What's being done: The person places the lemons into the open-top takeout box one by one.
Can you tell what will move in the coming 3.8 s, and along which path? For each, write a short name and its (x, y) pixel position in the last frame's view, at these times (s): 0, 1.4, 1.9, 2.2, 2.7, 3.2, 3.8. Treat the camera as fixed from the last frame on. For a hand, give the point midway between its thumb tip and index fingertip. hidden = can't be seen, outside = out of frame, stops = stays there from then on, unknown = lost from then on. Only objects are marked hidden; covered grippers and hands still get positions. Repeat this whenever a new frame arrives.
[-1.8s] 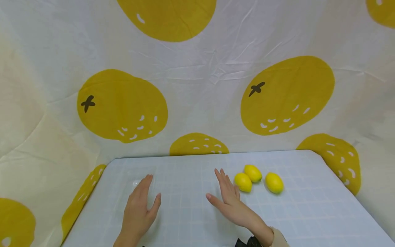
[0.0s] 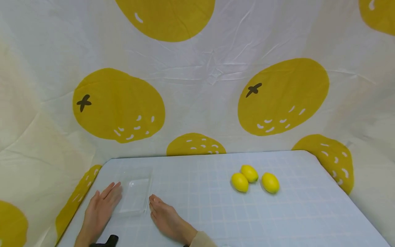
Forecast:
clear plastic takeout box: (133, 193) (136, 192) (136, 193) (138, 194) (146, 196) (160, 198) (179, 200)
left hand: (103, 188) (118, 192) (120, 193) (121, 194) (131, 196) (146, 197) (165, 199)
right hand: (151, 201) (145, 208) (147, 207) (149, 207) (160, 207) (175, 209) (194, 213)

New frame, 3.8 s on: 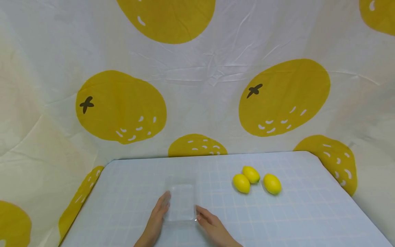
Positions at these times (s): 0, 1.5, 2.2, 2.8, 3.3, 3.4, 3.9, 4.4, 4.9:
clear plastic takeout box: (181, 200) (211, 202) stops
left hand: (167, 200) (197, 202) (197, 200) (195, 198) (192, 193) (193, 193) (199, 200) unknown
right hand: (196, 214) (227, 205) (227, 201) (228, 200) (234, 197) (235, 194) (244, 171) (246, 165) (239, 177)

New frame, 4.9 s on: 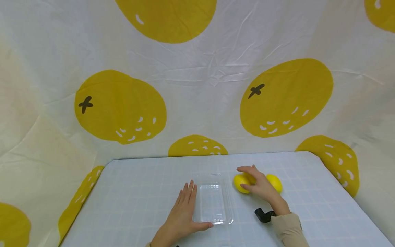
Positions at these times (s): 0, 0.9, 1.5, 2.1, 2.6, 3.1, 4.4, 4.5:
yellow lemon: (242, 184) (242, 183) (240, 184) (240, 185) (240, 187) (240, 187) (233, 178) (231, 178)
right hand: (240, 179) (243, 184) (242, 184) (241, 186) (238, 190) (237, 190) (231, 180) (229, 180)

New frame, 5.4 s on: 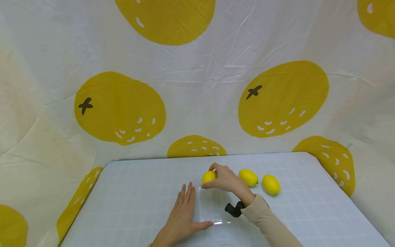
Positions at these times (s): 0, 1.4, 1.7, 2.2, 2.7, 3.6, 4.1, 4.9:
yellow lemon: (210, 180) (204, 189) stops
right hand: (205, 181) (202, 191) (203, 191) (204, 191) (204, 191) (223, 173) (255, 162) (276, 174)

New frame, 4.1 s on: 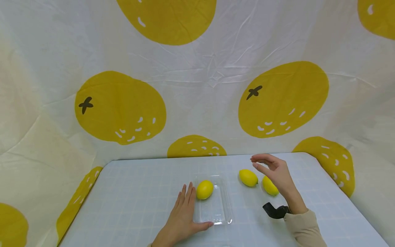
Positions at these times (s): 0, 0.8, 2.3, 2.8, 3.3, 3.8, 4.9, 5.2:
yellow lemon: (270, 186) (270, 186) (270, 185) (270, 185) (273, 179) (268, 171) (233, 173) (227, 178)
right hand: (255, 163) (276, 174) (271, 188) (271, 187) (274, 181) (268, 173) (232, 176) (225, 182)

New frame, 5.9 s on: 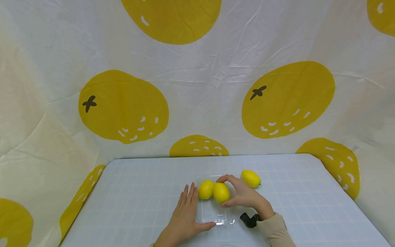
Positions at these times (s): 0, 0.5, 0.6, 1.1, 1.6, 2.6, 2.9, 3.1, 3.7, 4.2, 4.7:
yellow lemon: (221, 193) (219, 201) stops
right hand: (219, 197) (217, 204) (217, 205) (216, 205) (215, 203) (215, 205) (215, 204) (216, 201) (234, 177) (249, 173) (250, 177)

